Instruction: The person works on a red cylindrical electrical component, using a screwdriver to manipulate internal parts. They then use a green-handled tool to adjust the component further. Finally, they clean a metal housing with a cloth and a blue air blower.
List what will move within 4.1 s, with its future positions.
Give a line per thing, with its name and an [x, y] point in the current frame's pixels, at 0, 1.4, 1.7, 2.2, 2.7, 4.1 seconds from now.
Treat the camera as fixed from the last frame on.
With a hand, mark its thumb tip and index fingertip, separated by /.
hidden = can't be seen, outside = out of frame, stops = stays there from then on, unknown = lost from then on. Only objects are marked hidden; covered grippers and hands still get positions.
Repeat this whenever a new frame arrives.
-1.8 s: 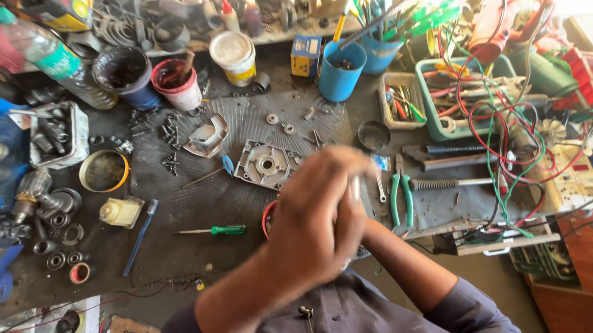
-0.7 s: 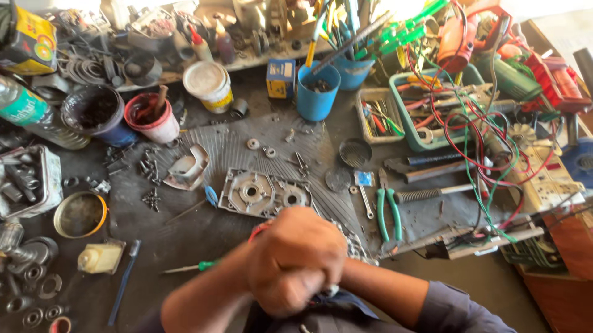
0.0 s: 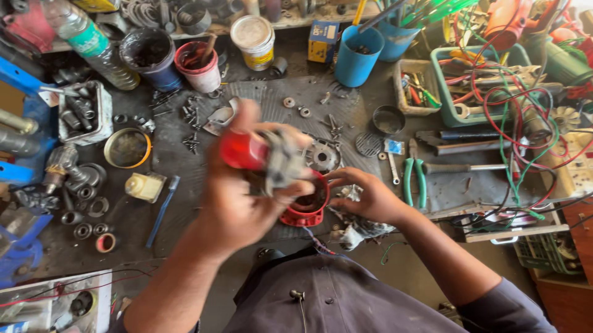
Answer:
screwdriver with wrapped red handle: [273, 159] [229, 194] [232, 192] [224, 196] stops
small green-handled screwdriver: [242, 189] [242, 189] [245, 186] [212, 182] [228, 224] [395, 163]
left hand: [308, 187]/[251, 99] [246, 222]/[247, 202] [245, 215]/[244, 201] [190, 203]/[185, 192] [207, 225]/[215, 214] [332, 197]/[324, 176]
right hand: [331, 207]/[326, 178] [302, 243]/[305, 186] [303, 231]/[309, 175] [342, 211]/[347, 170] [344, 213]/[346, 193] [458, 43]/[466, 45]

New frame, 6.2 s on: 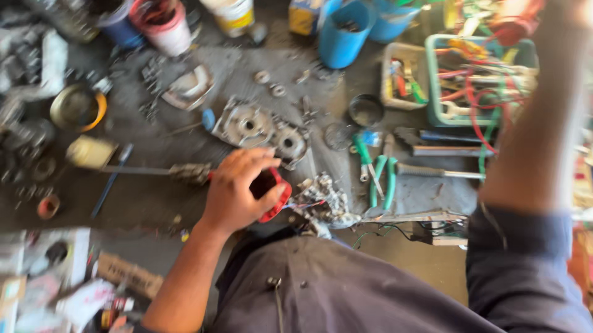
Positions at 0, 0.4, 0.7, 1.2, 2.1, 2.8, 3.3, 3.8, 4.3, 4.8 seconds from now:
red cylindrical motor housing: [269, 194] [257, 188] stops
yellow-shaft screwdriver with green handle: hidden [253, 174] [104, 172] [203, 260] [208, 248] [207, 248] [207, 254] [202, 255] [172, 200] [183, 178]
large green-handled screwdriver: hidden [304, 189] [349, 80] [371, 130] [305, 153] [260, 189] [270, 161] [302, 170] [370, 174] [384, 197]
left hand: [283, 188]/[274, 165] [250, 131]/[294, 137] [137, 196]/[148, 200] [201, 275]/[200, 269] [202, 267]/[205, 259] [206, 268]/[208, 256] [205, 276]/[206, 261] [194, 280]/[195, 264] [163, 229]/[162, 218] [194, 180]/[205, 147]

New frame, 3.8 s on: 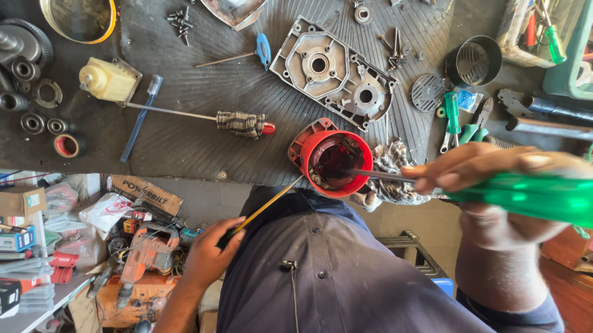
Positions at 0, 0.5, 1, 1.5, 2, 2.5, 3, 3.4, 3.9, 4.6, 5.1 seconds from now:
screwdriver with wrapped red handle: [222, 120] [222, 120] [218, 120] [59, 231] [219, 251] [241, 234] [256, 217] [265, 207] [262, 203] [299, 176] [319, 187]
yellow-shaft screwdriver with green handle: [252, 217] [227, 161] [247, 145] stops
large green-handled screwdriver: [463, 188] [505, 175] [517, 208] [463, 167] [447, 149] [448, 148] [448, 150] [504, 162] [491, 197] [441, 218] [436, 189]
left hand: [239, 235]/[238, 219] [208, 185]/[207, 174] [246, 133]/[264, 93] [35, 239]/[26, 207] [201, 273]/[200, 249] [226, 256]/[225, 236] [247, 243]/[245, 218] [260, 233]/[256, 205] [249, 233]/[255, 201] [298, 213]/[283, 186] [326, 207]/[322, 161]
right hand: [498, 205]/[518, 155] [570, 196]/[538, 167] [582, 232]/outside [485, 182]/[534, 124] [478, 163]/[516, 97] [476, 160]/[496, 102] [470, 161]/[512, 101] outside/[545, 153] [541, 231]/[496, 186] [457, 249]/[441, 198] [442, 220]/[489, 167]

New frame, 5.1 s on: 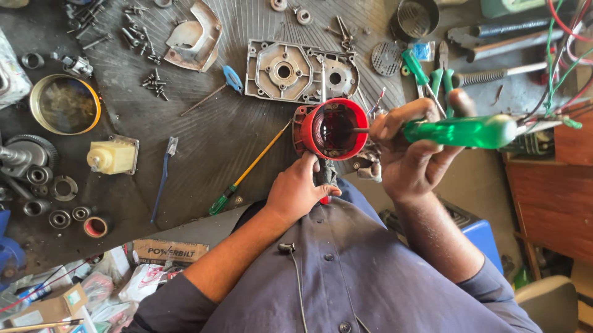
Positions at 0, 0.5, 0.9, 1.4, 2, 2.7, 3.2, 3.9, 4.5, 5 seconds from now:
screwdriver with wrapped red handle: [326, 172] [316, 44] stops
yellow-shaft screwdriver with green handle: [248, 169] [257, 159] [232, 180] [196, 141] [319, 110] [309, 109] [311, 111] [318, 111] [315, 105] [328, 94]
large green-handled screwdriver: [422, 131] [464, 113] [447, 116] [422, 108] [424, 49] [425, 62] [421, 84] [422, 95] stops
left hand: [340, 192]/[320, 154] [268, 174]/[249, 161] [221, 197]/[205, 186] [182, 162]/[157, 124] [324, 103]/[334, 117] [299, 104]/[325, 118] [300, 105]/[327, 119] [309, 106]/[333, 120] [308, 96]/[332, 109] [322, 85]/[343, 88]
right hand: [436, 153]/[456, 96] [486, 132]/[459, 102] [465, 134]/[440, 106] [432, 130]/[426, 95] [443, 59]/[407, 55] [467, 65]/[409, 65] [457, 95]/[395, 94] [457, 109]/[398, 98] [441, 97]/[389, 96] [445, 100]/[392, 96]

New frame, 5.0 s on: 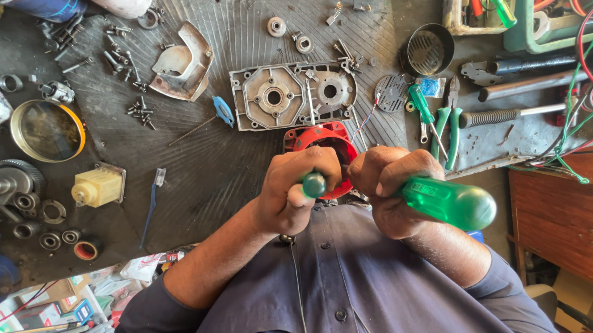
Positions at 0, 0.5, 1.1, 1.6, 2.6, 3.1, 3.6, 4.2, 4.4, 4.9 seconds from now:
red cylindrical motor housing: [324, 146] [324, 146] [324, 146] [324, 146] [324, 146] [324, 146] [315, 158] [312, 158] [309, 163] [315, 165]
screwdriver with wrapped red handle: [310, 104] [310, 104] [310, 104] [310, 104] [310, 104] [310, 104] [327, 197] [328, 189] [328, 196] [317, 219]
yellow-shaft screwdriver with green handle: [314, 182] [311, 173] [327, 160] [311, 162] [302, 155] [185, 208] [266, 214] [290, 229] [293, 239] [285, 265]
large green-handled screwdriver: [412, 191] [418, 187] [417, 185] [414, 185] [412, 184] [498, 217] [386, 173] [380, 160] [378, 155] [403, 150]
left hand: [302, 199]/[332, 169] [297, 189]/[327, 176] [312, 174]/[335, 171] [297, 177]/[323, 168] [289, 172]/[317, 164] [101, 285]/[196, 212] [329, 209]/[299, 206] [345, 213]/[316, 212] [347, 220]/[318, 219] [327, 253]/[308, 244]
right hand: [436, 215]/[384, 181] [447, 214]/[389, 179] [443, 211]/[386, 175] [441, 211]/[383, 175] [435, 209]/[381, 173] outside/[546, 222] [305, 179]/[358, 127] [295, 179]/[342, 130] [296, 175]/[345, 125] [293, 165]/[335, 120]

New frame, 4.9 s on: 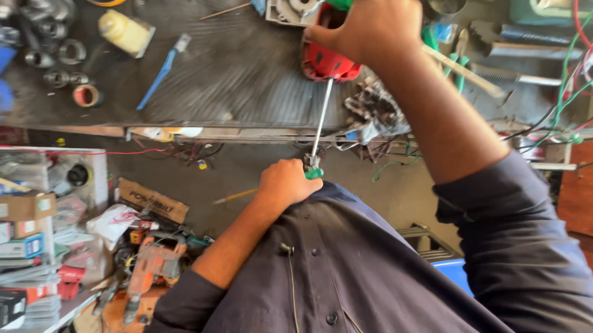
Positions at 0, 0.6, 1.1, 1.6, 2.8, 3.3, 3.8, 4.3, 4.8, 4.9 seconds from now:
red cylindrical motor housing: [329, 51] [327, 68] [327, 77] [327, 77] [327, 77] [327, 77] [327, 55] [333, 47] stops
screwdriver with wrapped red handle: [312, 159] [227, 180] [234, 169] [250, 173] [269, 159] [291, 129] [309, 122] outside stops
yellow-shaft screwdriver with green handle: [271, 188] [218, 200] [223, 183] [237, 192] [250, 182] [272, 143] [299, 115] outside outside [323, 1]
large green-handled screwdriver: [412, 42] [349, 37] [390, 4] [442, 24] [457, 12] [428, 45] [367, 29] [533, 11] [437, 15] [424, 12]
left hand: [316, 181]/[298, 176] [230, 204]/[217, 191] [230, 191]/[216, 174] [246, 197]/[234, 179] [266, 185]/[253, 169] [287, 149]/[273, 132] [321, 122]/[302, 113] outside outside/[335, 7] outside/[335, 13]
right hand: [310, 38]/[356, 8] [337, 86]/[325, 34] [374, 53]/[356, 14] [525, 7]/[484, 11] [516, 50]/[490, 24] [378, 62]/[403, 23] [349, 34]/[347, 22] [482, 20]/[465, 27] [467, 13]/[422, 22] [437, 12]/[405, 21]

